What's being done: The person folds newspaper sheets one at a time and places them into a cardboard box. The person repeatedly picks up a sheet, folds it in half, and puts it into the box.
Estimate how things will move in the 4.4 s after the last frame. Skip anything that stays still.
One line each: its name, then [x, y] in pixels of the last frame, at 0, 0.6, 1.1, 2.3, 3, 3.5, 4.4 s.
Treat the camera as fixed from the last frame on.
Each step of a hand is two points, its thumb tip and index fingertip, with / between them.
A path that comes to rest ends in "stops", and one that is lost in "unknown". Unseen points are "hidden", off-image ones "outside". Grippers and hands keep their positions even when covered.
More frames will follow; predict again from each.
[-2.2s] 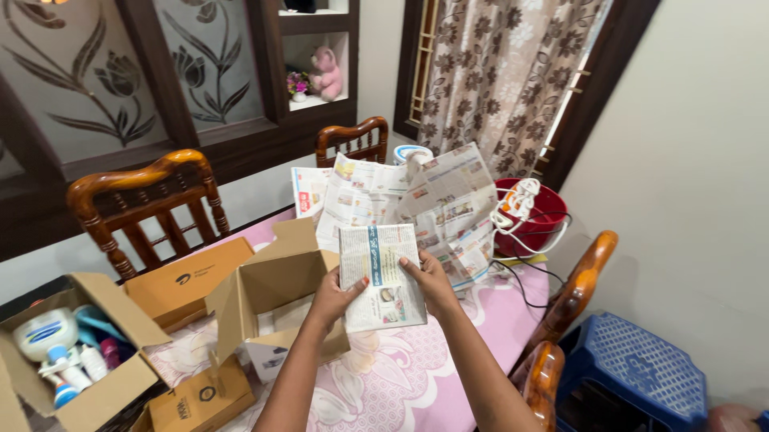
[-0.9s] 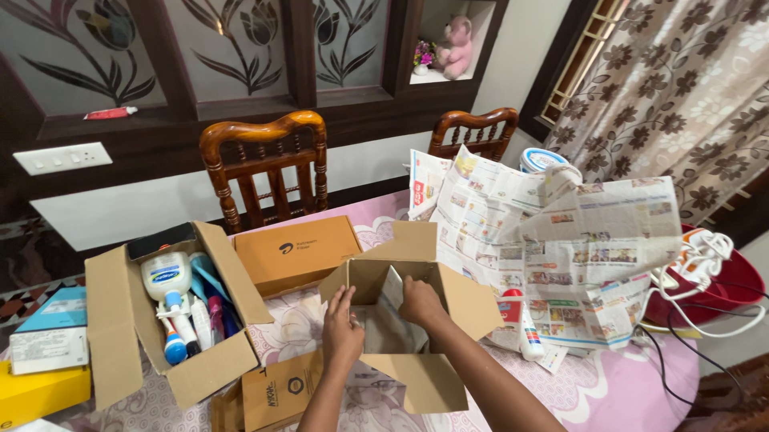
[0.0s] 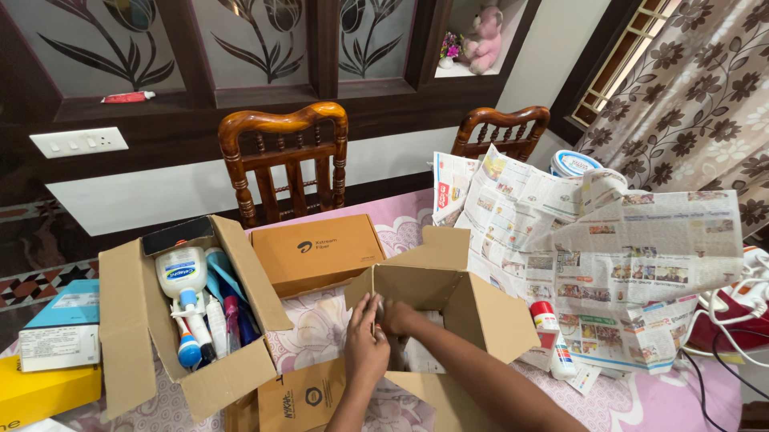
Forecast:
newspaper sheet with red masthead and green portrait: [543, 348] [543, 348] [543, 348] [543, 348] [543, 348] [538, 342] [497, 330]
left hand: [375, 331]/[376, 295] [376, 330]/[377, 294] [376, 331]/[377, 294] [373, 331]/[374, 296] [515, 351]/[521, 327] [562, 402]/[575, 390] [510, 361]/[512, 358]
right hand: [380, 331]/[390, 310] [376, 336]/[373, 324] [384, 364]/[372, 338] [432, 320]/[424, 295] [562, 352]/[563, 333] [549, 371]/[558, 348] [561, 384]/[559, 366]

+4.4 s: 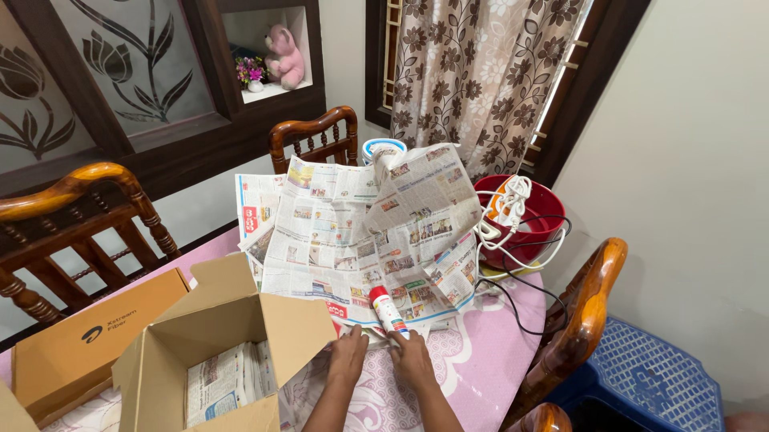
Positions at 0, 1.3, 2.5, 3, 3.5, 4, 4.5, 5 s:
newspaper sheet with red masthead and green portrait: [344, 322] [318, 270] [359, 230] [405, 236] [436, 260] [463, 263] [477, 254] [528, 299]
white spray can with red cap: [388, 313] [410, 319] [428, 353] stops
left hand: [356, 346]/[359, 343] [340, 273]/[343, 275] [290, 283]/[284, 260] [346, 306]/[335, 275] [368, 304]/[355, 263] [377, 305]/[361, 265] [435, 330]/[428, 328] [455, 321]/[463, 317]
right hand: [394, 349]/[389, 333] [416, 359]/[410, 331] [414, 253]/[410, 240] [512, 260]/[510, 245] [603, 297]/[593, 284] [650, 287]/[648, 275] [735, 232]/[718, 225] outside

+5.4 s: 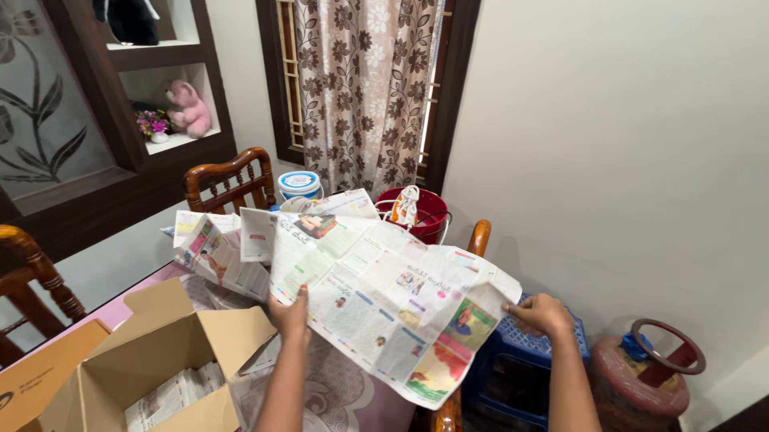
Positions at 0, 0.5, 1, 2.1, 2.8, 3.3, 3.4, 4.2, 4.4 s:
newspaper sheet with red masthead and green portrait: [384, 294] [318, 284] [284, 311] [314, 309] [341, 290] [346, 273] [347, 261] [378, 240] [368, 248]
left hand: [305, 287]/[281, 284] [204, 270]/[176, 253] [135, 332]/[113, 311] [168, 302]/[129, 280] [215, 299]/[202, 279] [199, 288]/[191, 284] [206, 285]/[198, 276] [303, 247]/[307, 240] [284, 234]/[289, 231]
right hand: [503, 307]/[519, 321] [418, 262]/[427, 255] [393, 225]/[404, 225] [439, 234]/[438, 226] [472, 229]/[469, 220] [484, 193]/[487, 192] [472, 184]/[477, 183] [430, 172]/[430, 165] [441, 190]/[438, 180]

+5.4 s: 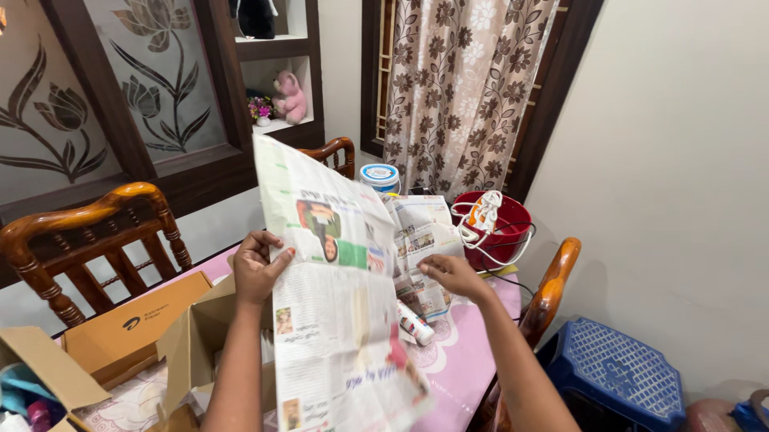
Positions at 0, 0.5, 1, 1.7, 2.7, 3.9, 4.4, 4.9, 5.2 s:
newspaper sheet with red masthead and green portrait: [336, 294] [332, 308] [345, 308] [355, 316] [362, 295] [357, 328] [384, 293] [415, 260] [393, 262]
left hand: [289, 252]/[277, 243] [272, 281]/[262, 272] [271, 303]/[270, 293] [296, 326]/[273, 309] [285, 294]/[286, 294] [303, 270]/[312, 273] [294, 252]/[294, 242] [399, 274]/[387, 250] [364, 256]/[356, 254]
right hand: [422, 270]/[421, 268] [410, 280]/[388, 297] [412, 285]/[410, 287] [415, 300]/[416, 293] [430, 279]/[428, 273] [388, 268]/[379, 247] [413, 246]/[407, 236] [400, 258]/[391, 254] [434, 227]/[447, 202]

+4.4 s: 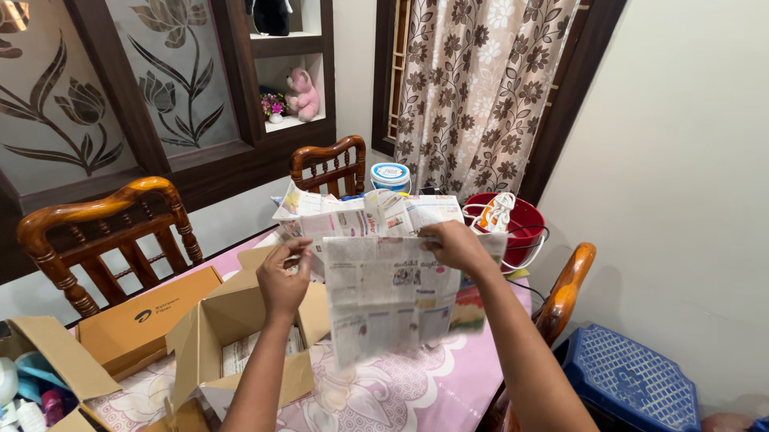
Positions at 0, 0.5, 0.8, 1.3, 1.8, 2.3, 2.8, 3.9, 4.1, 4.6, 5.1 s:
newspaper sheet with red masthead and green portrait: [396, 294] [428, 262] [406, 263] [391, 269] [412, 288] [414, 285] [420, 328] [400, 302] [393, 303] [406, 319] [405, 322]
left hand: [307, 251]/[308, 240] [412, 276]/[400, 251] [376, 256]/[369, 254] [336, 267]/[335, 269] [361, 278]/[356, 257] [355, 287]/[359, 277] [358, 301]/[357, 299] [365, 288]/[370, 290] [357, 293]/[364, 293] [375, 306]/[385, 304] [404, 311]/[401, 306]
right hand: [427, 248]/[421, 237] [414, 259]/[404, 255] [449, 229]/[463, 204] [476, 263]/[443, 264] [466, 278]/[480, 255] [466, 287]/[465, 276] [466, 283]/[466, 281] [456, 278]/[434, 283] [435, 283]/[417, 284] [421, 304]/[423, 277] [415, 316]/[407, 304]

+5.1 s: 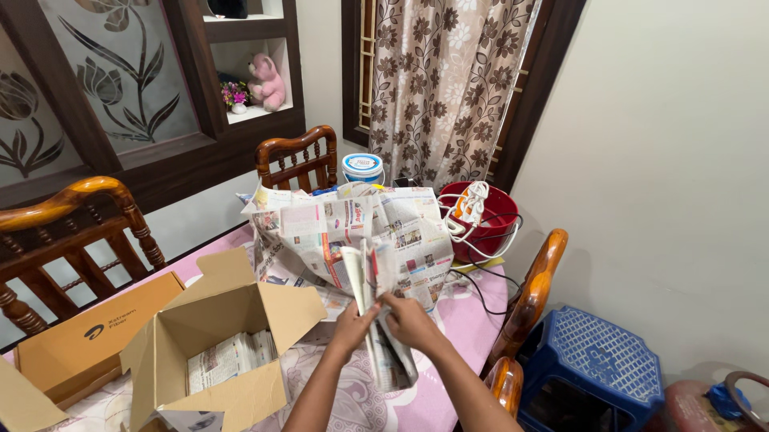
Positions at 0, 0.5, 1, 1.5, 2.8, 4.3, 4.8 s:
newspaper sheet with red masthead and green portrait: [379, 318] [389, 312] [393, 305] [398, 319] [375, 308] [387, 315] [371, 288]
left hand: [377, 306]/[374, 302] [331, 313]/[316, 272] [321, 305]/[308, 278] [344, 319]/[346, 291] [350, 305]/[343, 285] [363, 314]/[345, 285] [358, 303]/[342, 291]
right hand: [389, 312]/[380, 300] [435, 294]/[447, 261] [455, 293]/[474, 267] [433, 302]/[437, 279] [388, 301]/[388, 282] [424, 282]/[414, 276] [391, 292]/[394, 282]

